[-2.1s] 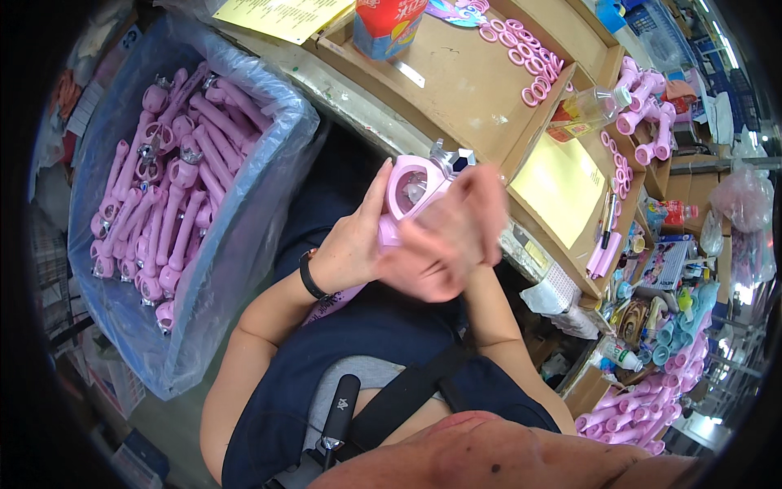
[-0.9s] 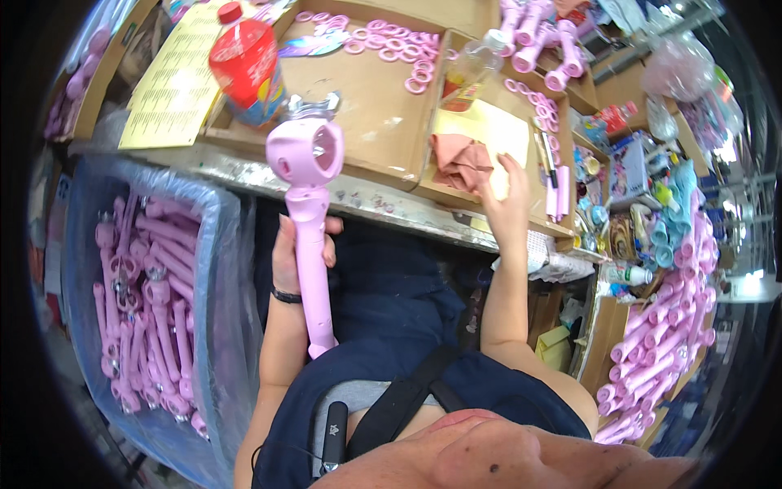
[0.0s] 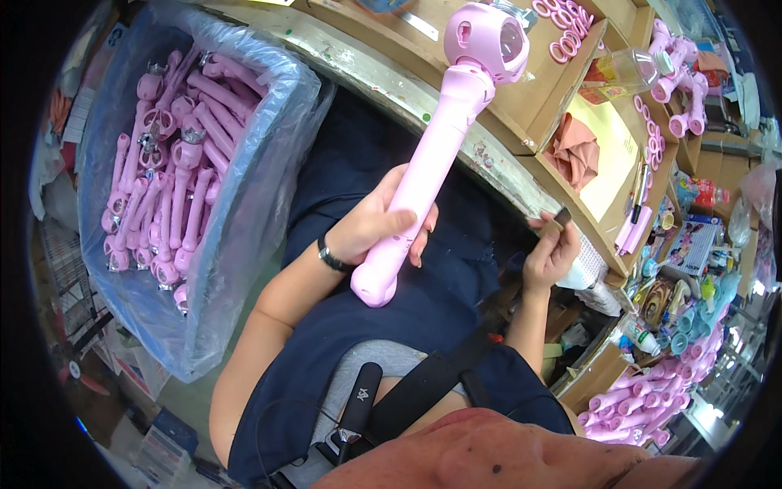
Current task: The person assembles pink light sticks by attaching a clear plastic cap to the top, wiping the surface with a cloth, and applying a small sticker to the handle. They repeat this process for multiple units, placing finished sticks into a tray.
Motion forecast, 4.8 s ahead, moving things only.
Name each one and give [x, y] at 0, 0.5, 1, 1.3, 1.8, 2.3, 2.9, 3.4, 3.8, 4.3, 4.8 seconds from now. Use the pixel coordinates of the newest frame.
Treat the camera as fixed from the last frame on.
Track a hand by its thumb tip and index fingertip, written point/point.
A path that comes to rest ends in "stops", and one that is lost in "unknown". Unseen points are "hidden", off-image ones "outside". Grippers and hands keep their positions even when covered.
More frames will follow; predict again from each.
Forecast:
small blade with yellow grip: [558, 221] [471, 188] [429, 214] [454, 186] [466, 174] [462, 182] [440, 199] [452, 185] [432, 204] [438, 198] [453, 178]
left hand: [414, 206]/[434, 174] [391, 185]/[447, 192] [388, 182]/[440, 194] [390, 183]/[439, 206] [392, 183]/[433, 213] [393, 181]/[435, 214] [389, 181]/[442, 198] stops
right hand: [547, 228]/[556, 217] [474, 200]/[484, 194] [457, 210]/[462, 207] [460, 210]/[467, 208] [465, 202]/[473, 199] [462, 204]/[470, 204] [462, 201]/[470, 200] [464, 196]/[474, 195] [457, 202]/[464, 202] [459, 198]/[468, 200] [464, 195]/[472, 196]

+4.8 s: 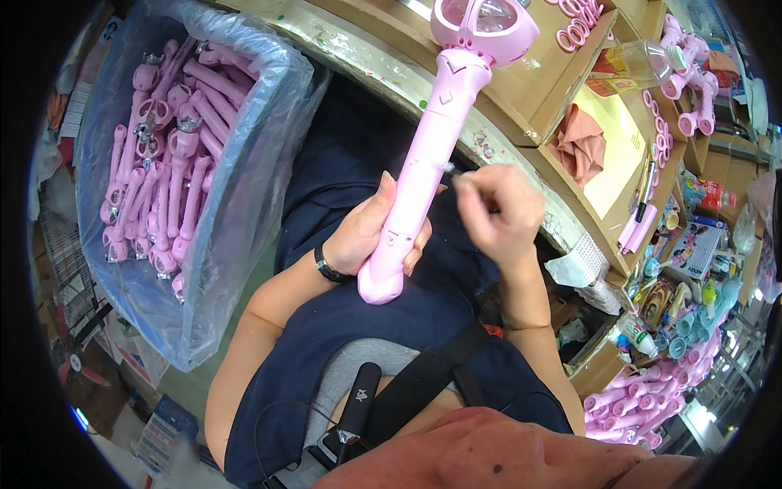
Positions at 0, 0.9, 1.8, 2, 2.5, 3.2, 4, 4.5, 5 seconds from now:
pink light stick with silver crown: [435, 143] [435, 143] [436, 144] [436, 143] [439, 145] [435, 141] [401, 135] [395, 138] [405, 126]
small blade with yellow grip: [450, 170] [416, 219] [425, 206] [423, 206] [424, 210] [430, 194] [585, 310] [540, 306] [551, 198]
left hand: [377, 169]/[439, 188] [378, 171]/[440, 189] [381, 172]/[440, 192] [381, 171]/[441, 194] [382, 173]/[431, 214] [378, 169]/[438, 196] [396, 99]/[450, 85] [394, 185]/[415, 141] [379, 233]/[392, 203]
right hand: [462, 187]/[469, 189] [444, 211]/[452, 211] [456, 199]/[465, 199] [446, 205]/[455, 203] [447, 206]/[457, 203] [459, 188]/[469, 187] [601, 310]/[594, 306] [553, 305]/[543, 306] [539, 208]/[554, 212]

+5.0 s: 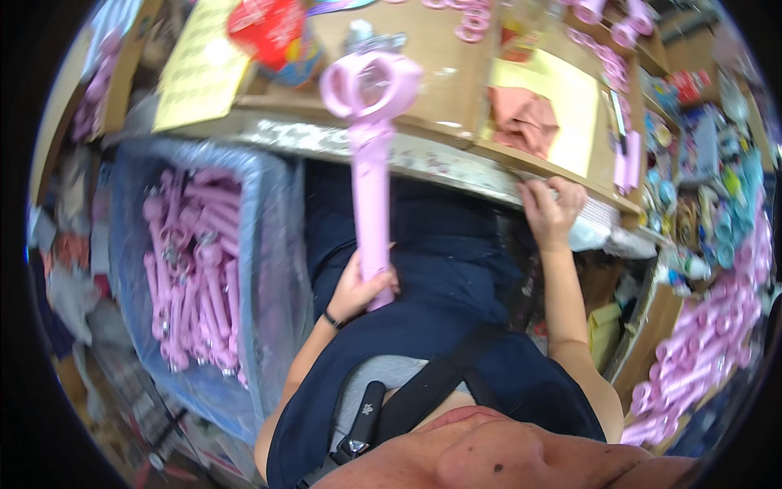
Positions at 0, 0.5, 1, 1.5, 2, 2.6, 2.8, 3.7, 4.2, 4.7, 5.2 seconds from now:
pink light stick with silver crown: [371, 177] [374, 166] [370, 166] [389, 167] [393, 169] [386, 171] [385, 172] hidden hidden [387, 169] [388, 168]
left hand: [384, 273]/[390, 245] [347, 236]/[392, 235] [356, 218]/[391, 212] [384, 226]/[395, 213] [386, 223]/[399, 210] [379, 224]/[396, 213] [378, 224]/[396, 213] unknown
right hand: [521, 193]/[533, 190] [393, 294]/[385, 275] [572, 77]/[577, 67] [575, 79]/[582, 64] [578, 79]/[580, 66] [584, 84]/[581, 66] stops

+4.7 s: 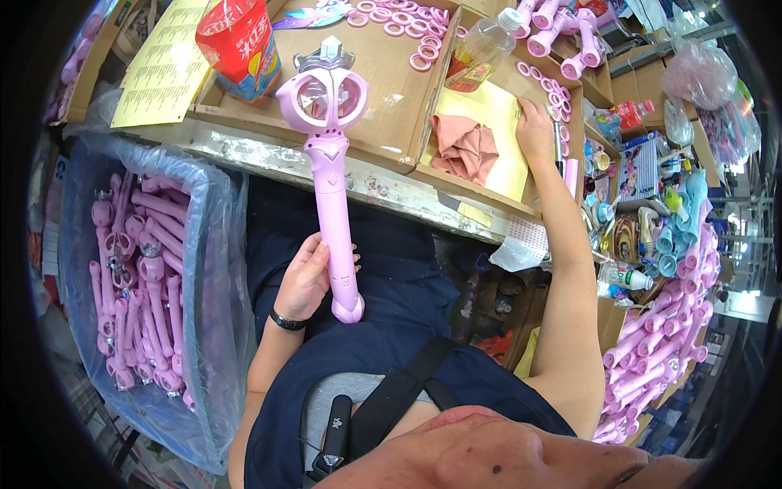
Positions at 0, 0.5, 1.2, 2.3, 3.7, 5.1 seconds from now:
pink light stick with silver crown: [330, 189] [330, 189] [331, 188] hidden [330, 192] [280, 250]
small clear text sticker: hidden hidden hidden [520, 117] [528, 128] [348, 214]
right hand: [525, 112]/[522, 98] [526, 114]/[524, 95] [522, 111]/[521, 101] [525, 114]/[534, 105] [535, 134]/[536, 133] [380, 219]/[390, 215]

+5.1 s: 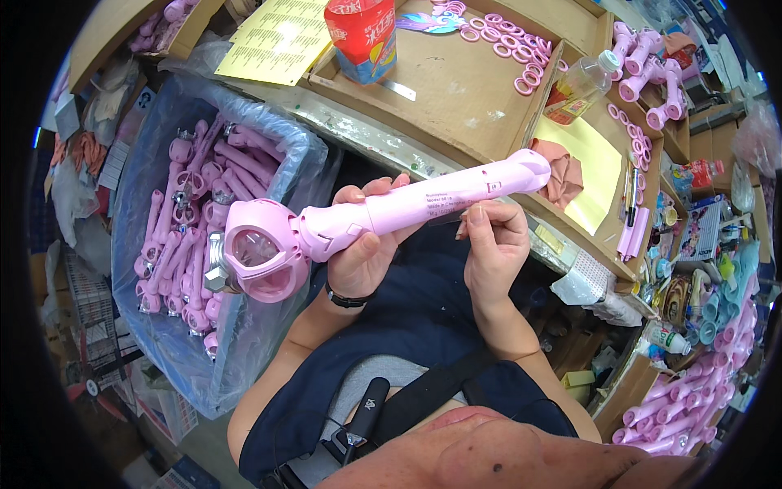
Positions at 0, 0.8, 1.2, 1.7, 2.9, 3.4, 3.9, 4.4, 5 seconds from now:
pink light stick with silver crown: [376, 216] [378, 218] [342, 227] [445, 83] [401, 156] [317, 179] [336, 182] [385, 188] [379, 212]
small clear text sticker: [442, 204] [442, 202] [428, 217] [458, 157] hidden hidden hidden hidden hidden
left hand: [377, 238]/[361, 197] [383, 247]/[364, 206] [360, 267]/[353, 203] [381, 164]/[366, 135] [383, 177]/[433, 155] [305, 143]/[319, 120] [342, 170]/[357, 140] [415, 204]/[415, 173] [332, 163]/[323, 123]
right hand: [472, 215]/[481, 213] [460, 211]/[475, 209] [498, 197]/[527, 183] [440, 198]/[463, 179] [432, 296]/[406, 279] [419, 286]/[408, 234] [412, 283]/[400, 253] [408, 262]/[425, 235] [439, 306]/[429, 283]

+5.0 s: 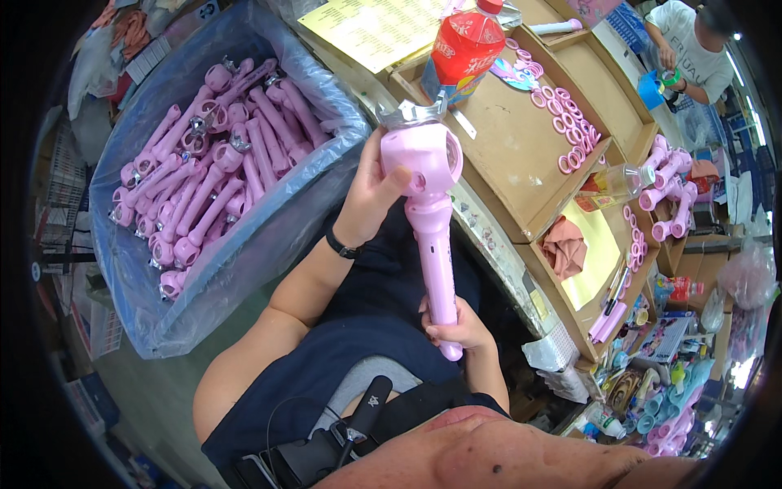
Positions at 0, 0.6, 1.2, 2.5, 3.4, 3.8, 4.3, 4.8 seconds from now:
pink light stick with silver crown: [431, 232] [443, 242] [401, 212] [682, 196] [685, 222] stops
salmon cloth: [563, 247] [563, 247] [563, 247] [563, 247] [619, 238] [641, 252] stops
empty yellow backing sheet: [593, 252] [593, 252] [593, 252] [593, 252] [593, 252] [569, 247] [642, 285] [559, 336]
clear bottle with white cap: [612, 187] [612, 187] [612, 187] [612, 187] [616, 182] [615, 181] [615, 175] [648, 190]
left hand: [404, 168]/[395, 123] [440, 260]/[418, 144] [345, 150]/[399, 132] [432, 273]/[441, 258] [606, 196]/[609, 142] [598, 197]/[599, 168] [598, 195]/[600, 164] [526, 233]/[543, 249]
right hand: [428, 332]/[422, 307] [428, 319]/[424, 301] [406, 309]/[428, 275] [667, 197]/[674, 207] [618, 252]/[622, 237] [605, 255]/[598, 258] [665, 315]/[667, 306] [596, 363]/[618, 348]

